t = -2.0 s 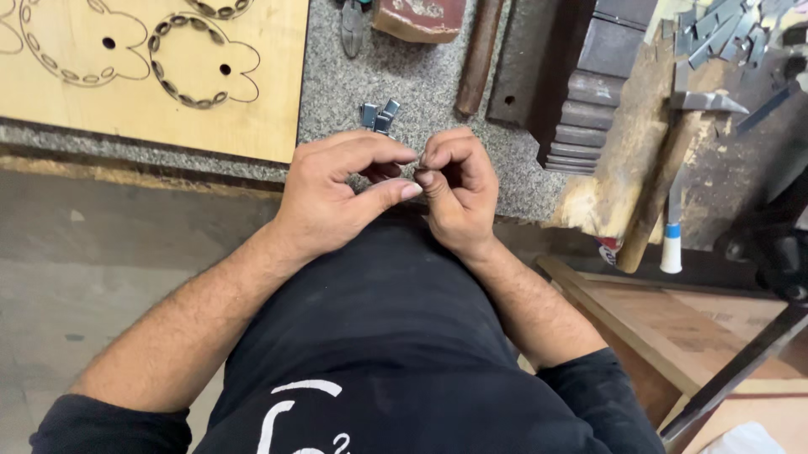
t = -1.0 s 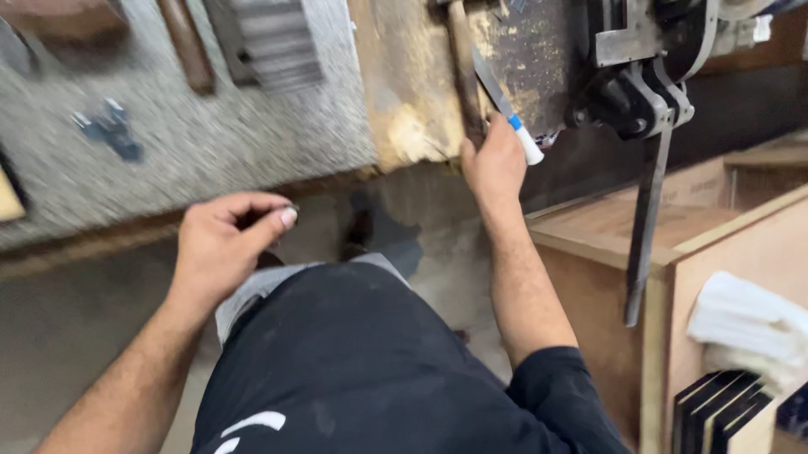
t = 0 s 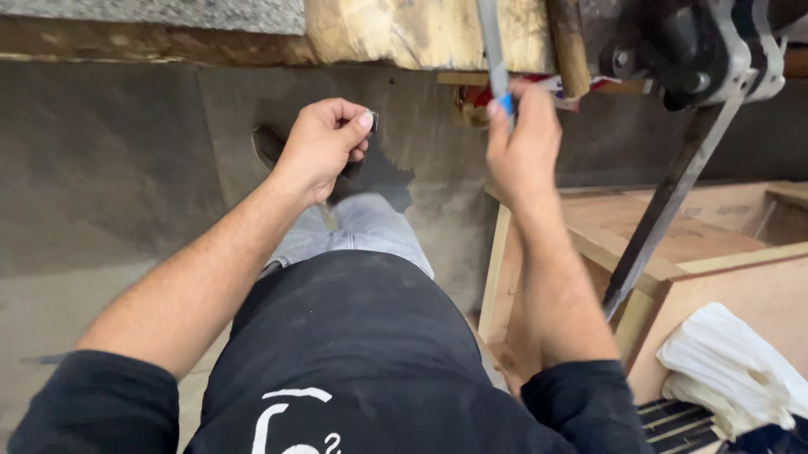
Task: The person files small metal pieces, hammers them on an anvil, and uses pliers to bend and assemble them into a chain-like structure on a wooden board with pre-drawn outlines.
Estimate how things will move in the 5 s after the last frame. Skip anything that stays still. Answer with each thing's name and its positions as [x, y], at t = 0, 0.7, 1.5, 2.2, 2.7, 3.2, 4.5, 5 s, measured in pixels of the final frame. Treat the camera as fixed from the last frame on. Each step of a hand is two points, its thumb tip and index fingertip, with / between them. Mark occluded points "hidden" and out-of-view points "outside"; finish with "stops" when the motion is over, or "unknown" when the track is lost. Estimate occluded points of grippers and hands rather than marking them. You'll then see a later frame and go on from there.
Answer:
flat metal file with white and blue handle: [491, 44] [445, 86] [449, 102] [445, 104] [422, 103] [425, 106] [428, 64] [465, 58]
small bent metal piece: [372, 122] [412, 67] [422, 75] [410, 80] [399, 85] [402, 83] [402, 71] [420, 106]
left hand: [371, 108]/[372, 115] [412, 58]/[414, 68] [421, 66]/[422, 73] [406, 74]/[409, 82] [395, 74]/[402, 83] [398, 71]/[403, 80] [393, 61]/[400, 74] [414, 98]/[417, 106]
right hand: [498, 106]/[510, 91] [454, 174]/[470, 133] [475, 185]/[472, 154] [472, 189]/[469, 157] [459, 193]/[449, 160] [461, 183]/[451, 151] [454, 138]/[448, 100] [442, 146]/[479, 77]

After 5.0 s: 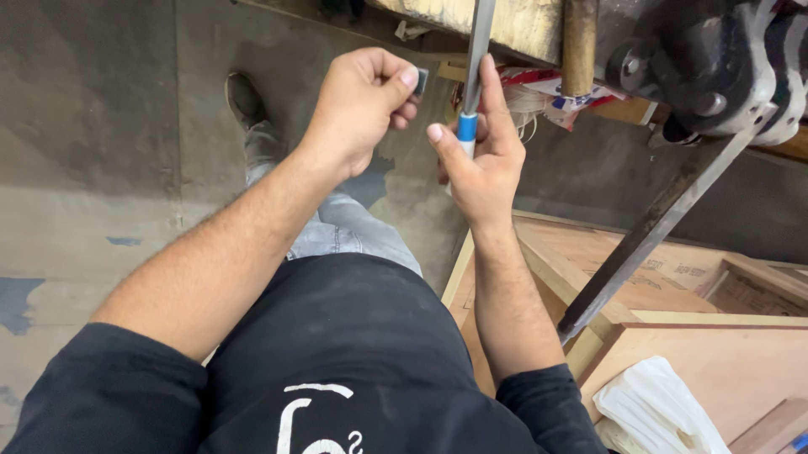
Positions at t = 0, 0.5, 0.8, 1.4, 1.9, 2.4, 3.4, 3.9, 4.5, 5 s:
flat metal file with white and blue handle: [480, 38] [482, 29] [471, 24] [489, 27] [484, 38] [453, 67] [420, 90] [427, 90] [415, 82] [415, 78]
small bent metal piece: [419, 82] [424, 121] [426, 129] [435, 122] [417, 57] [414, 43] [400, 51] stops
left hand: [414, 71]/[416, 82] [399, 90]/[420, 115] [422, 111]/[421, 122] [427, 123]/[422, 120] [420, 49]/[417, 52] [413, 35]/[415, 47] [396, 40]/[401, 48] [390, 37]/[394, 45] stops
right hand: [434, 133]/[492, 64] [418, 128]/[495, 47] [417, 137]/[487, 45] [434, 122]/[501, 39] [450, 130]/[500, 66] [441, 155]/[469, 112] [435, 187]/[438, 152] [439, 181]/[438, 144] [436, 173]/[429, 131] [441, 182]/[432, 141]

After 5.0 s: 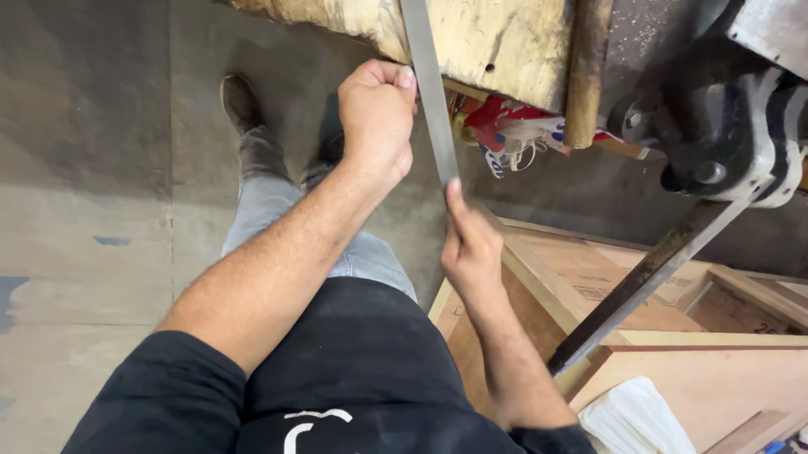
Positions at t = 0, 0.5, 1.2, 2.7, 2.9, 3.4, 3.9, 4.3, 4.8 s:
flat metal file with white and blue handle: [433, 107] [435, 96] [439, 68] [494, 97] [497, 95] [485, 108] [491, 121] [470, 117] [451, 104]
small bent metal piece: [413, 76] [414, 79] [419, 79] outside outside outside outside hidden hidden
small bent metal piece: hidden hidden hidden hidden hidden hidden outside [363, 107] [409, 77]
left hand: [409, 65]/[412, 75] [413, 74]/[413, 86] [412, 74]/[414, 85] outside unknown
right hand: [451, 209]/[447, 170] [453, 210]/[450, 173] [448, 177]/[452, 140] [470, 215]/[486, 174] [466, 214]/[484, 173] [455, 217]/[473, 177] [462, 225]/[480, 189] [453, 206]/[466, 170] [444, 195]/[454, 160]

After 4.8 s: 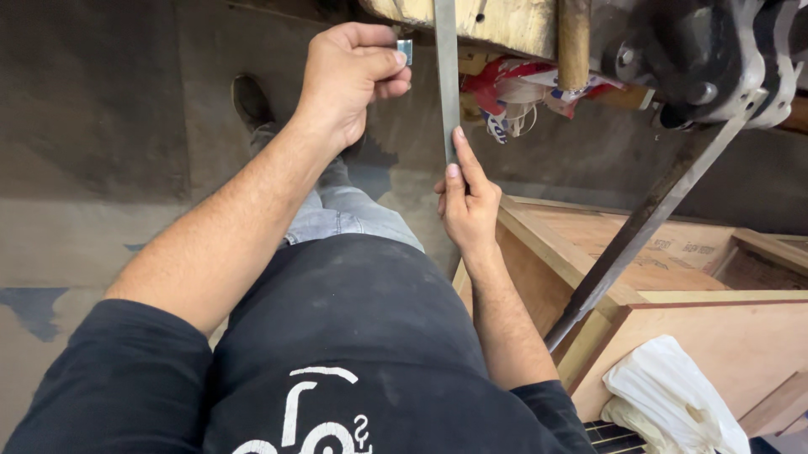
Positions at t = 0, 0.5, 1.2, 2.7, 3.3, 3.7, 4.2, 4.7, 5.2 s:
flat metal file with white and blue handle: [448, 76] [443, 77] [440, 80] [412, 81] [400, 37] [404, 68] [414, 75] [443, 40] [455, 30]
small bent metal piece: [404, 53] [402, 34] [401, 37] [387, 38] [388, 46] [384, 49] [389, 44] [394, 52] [405, 135]
left hand: [398, 50]/[395, 36] [400, 31]/[402, 36] [400, 31]/[401, 36] [387, 29]/[388, 35] [387, 33]/[386, 44] [384, 41]/[385, 49] [388, 37]/[387, 47] [392, 48]/[393, 57] [399, 131]/[400, 130]
right hand: [451, 167]/[457, 131] [450, 166]/[456, 129] [448, 171]/[454, 134] [442, 168]/[437, 129] [430, 131]/[422, 87] [435, 166]/[427, 127] [442, 173]/[436, 135] [450, 124]/[455, 76] [411, 133]/[467, 51]

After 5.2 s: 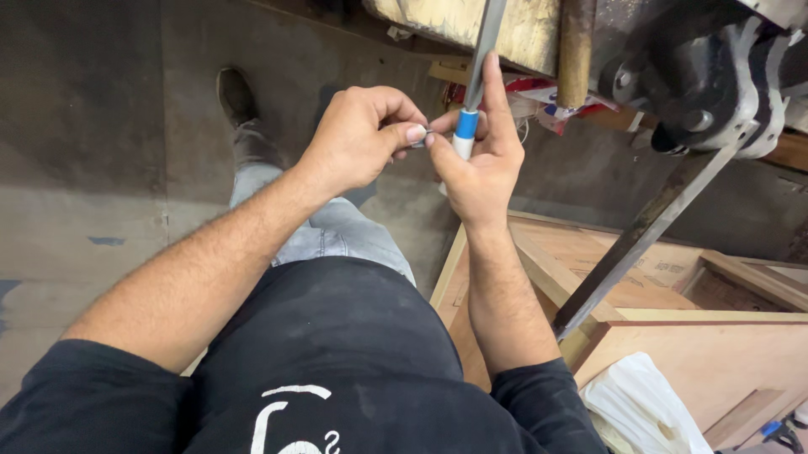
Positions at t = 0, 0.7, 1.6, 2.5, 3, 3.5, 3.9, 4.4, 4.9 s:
flat metal file with white and blue handle: [486, 38] [498, 44] [449, 91] [430, 99] [435, 94] [436, 101] [439, 67] [444, 54] [438, 56]
small bent metal piece: [424, 136] [433, 102] [414, 51] [408, 60] [413, 60] [413, 67] [414, 62] [414, 63] [420, 73]
left hand: [419, 132]/[419, 131] [433, 101]/[430, 98] [411, 44]/[411, 50] [407, 51]/[408, 57] [407, 48]/[407, 54] [408, 59]/[406, 65] [409, 57]/[405, 61] [409, 56]/[403, 60] [417, 68]/[412, 67]
right hand: [432, 135]/[495, 59] [439, 121]/[507, 62] [427, 185]/[458, 136] [448, 201]/[449, 166] [447, 188]/[446, 149] [450, 194]/[447, 156] [452, 167]/[453, 129] [455, 147]/[454, 106] [454, 154]/[453, 116]

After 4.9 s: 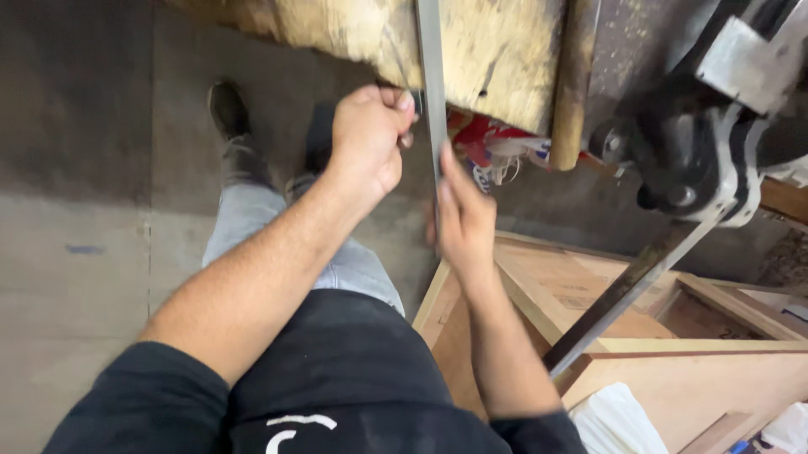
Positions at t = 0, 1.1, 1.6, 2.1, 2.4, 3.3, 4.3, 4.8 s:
flat metal file with white and blue handle: [434, 88] [436, 149] [472, 72] [541, 67] stops
small bent metal piece: hidden hidden hidden [255, 12] [279, 60] outside outside outside
small bent metal piece: [415, 101] [413, 105] [411, 100] [236, 83] [192, 31] outside outside outside
left hand: [413, 96]/[407, 95] [415, 107]/[408, 107] [413, 95]/[411, 99] [228, 81]/[231, 78] [175, 22]/[187, 0] outside outside outside
right hand: [444, 184]/[445, 147] [448, 233]/[448, 197] [467, 175]/[478, 136] [438, 155]/[451, 110] [296, 75]/[280, 40] outside [192, 8]/outside [278, 66]/[297, 39]

